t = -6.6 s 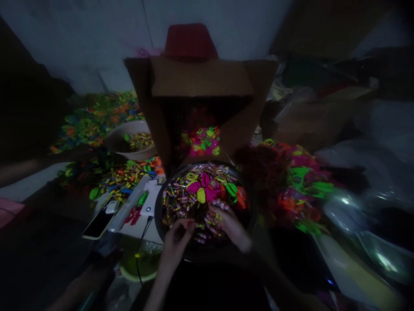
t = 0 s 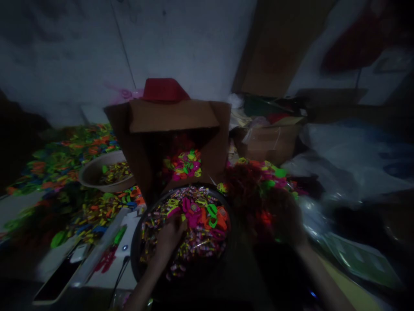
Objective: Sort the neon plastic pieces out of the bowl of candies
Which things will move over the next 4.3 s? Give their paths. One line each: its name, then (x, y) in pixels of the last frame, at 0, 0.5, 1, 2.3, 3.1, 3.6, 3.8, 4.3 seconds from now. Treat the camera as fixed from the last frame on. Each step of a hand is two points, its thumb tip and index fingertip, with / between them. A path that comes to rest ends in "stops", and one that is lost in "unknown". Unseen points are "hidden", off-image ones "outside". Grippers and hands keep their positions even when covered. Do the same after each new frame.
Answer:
neon yellow oval plastic piece: (183, 219) (190, 225) (202, 241) (218, 266) (248, 190) stops
neon pink plastic piece: hidden hidden hidden hidden (198, 242) (202, 242) (204, 251) (202, 262)
left hand: (184, 220)/(182, 218) (190, 229)/(191, 223) (205, 245)/(205, 242) (197, 258)/(198, 245) (197, 233)/(196, 225) (206, 253)/(206, 239) (206, 258)/(205, 242) (204, 259)/(203, 259)
right hand: (270, 199)/(270, 195) (224, 237)/(223, 229) (230, 257)/(217, 237) (246, 229)/(248, 228) (213, 252)/(214, 239) (212, 253)/(211, 243) (208, 257)/(208, 250) (210, 258)/(209, 250)

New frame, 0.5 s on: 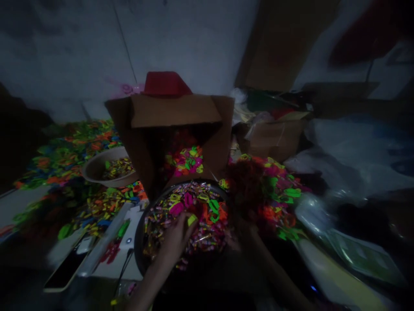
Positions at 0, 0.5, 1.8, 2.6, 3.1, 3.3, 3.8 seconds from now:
neon yellow oval plastic piece: (191, 220) (203, 236) (219, 260) (250, 186) stops
neon pink plastic piece: hidden hidden hidden (200, 237) (203, 237) (205, 245) (204, 256)
left hand: (191, 224)/(192, 219) (207, 239)/(206, 237) (198, 253)/(199, 240) (198, 229)/(198, 220) (207, 248)/(208, 234) (207, 252)/(207, 237) (206, 254)/(205, 253)
right hand: (225, 233)/(224, 225) (231, 252)/(218, 232) (247, 224)/(249, 224) (214, 247)/(215, 235) (213, 248)/(212, 238) (209, 252)/(210, 245) (212, 253)/(210, 245)

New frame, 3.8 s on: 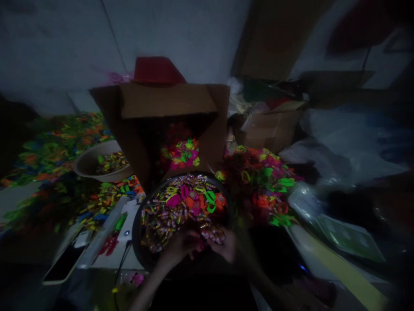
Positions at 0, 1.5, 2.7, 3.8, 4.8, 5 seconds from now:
neon pink plastic piece: (173, 200) (173, 200) (176, 201) (203, 253) (196, 252) (196, 252)
neon yellow plastic piece: hidden hidden hidden (206, 228) (198, 225) (197, 224)
handful of wrapped candies: (215, 235) (212, 270) hidden hidden (215, 252) (215, 251)
left hand: (202, 242)/(201, 241) (201, 248)/(204, 245) (177, 201)/(175, 200) (206, 244)/(210, 241) (201, 250)/(206, 240) (202, 249)/(206, 240)
right hand: (208, 241)/(206, 234) (208, 260)/(206, 257) (229, 214)/(229, 210) (227, 236)/(218, 232) (222, 248)/(210, 245) (222, 248)/(211, 247)

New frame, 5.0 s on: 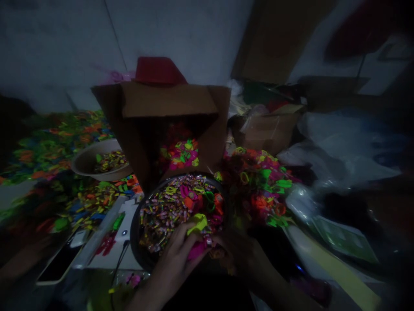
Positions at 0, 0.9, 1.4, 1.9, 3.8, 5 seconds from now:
neon yellow plastic piece: (197, 224) (194, 237) (196, 242) (198, 245) (273, 160) hidden
left hand: (202, 249)/(206, 239) (197, 247)/(196, 231) (194, 250)/(200, 243) (204, 247)/(206, 238) (215, 224)/(220, 222) (212, 235)/(214, 230)

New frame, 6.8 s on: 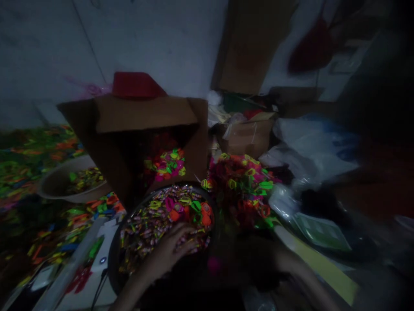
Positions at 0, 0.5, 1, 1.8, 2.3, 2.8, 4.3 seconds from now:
neon pink plastic piece: (173, 215) (177, 211) (186, 239) (193, 246) (194, 250) (186, 267) hidden
handful of wrapped candies: hidden hidden (208, 248) (206, 248) (206, 251) (207, 266) hidden
left hand: (193, 245)/(196, 232) (178, 226)/(180, 212) (186, 243)/(186, 236) (193, 252)/(196, 243) (196, 259)/(201, 249) (188, 272)/(195, 264) (188, 254)/(193, 251)

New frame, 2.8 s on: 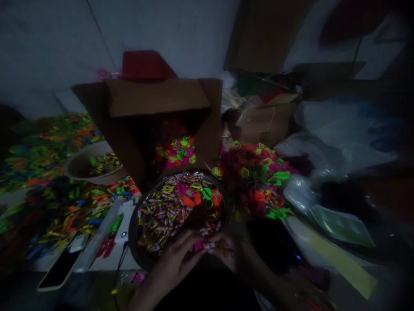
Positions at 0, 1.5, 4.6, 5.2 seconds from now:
left hand: (201, 251)/(207, 244) (200, 234)/(205, 233) outside/(222, 302) unknown

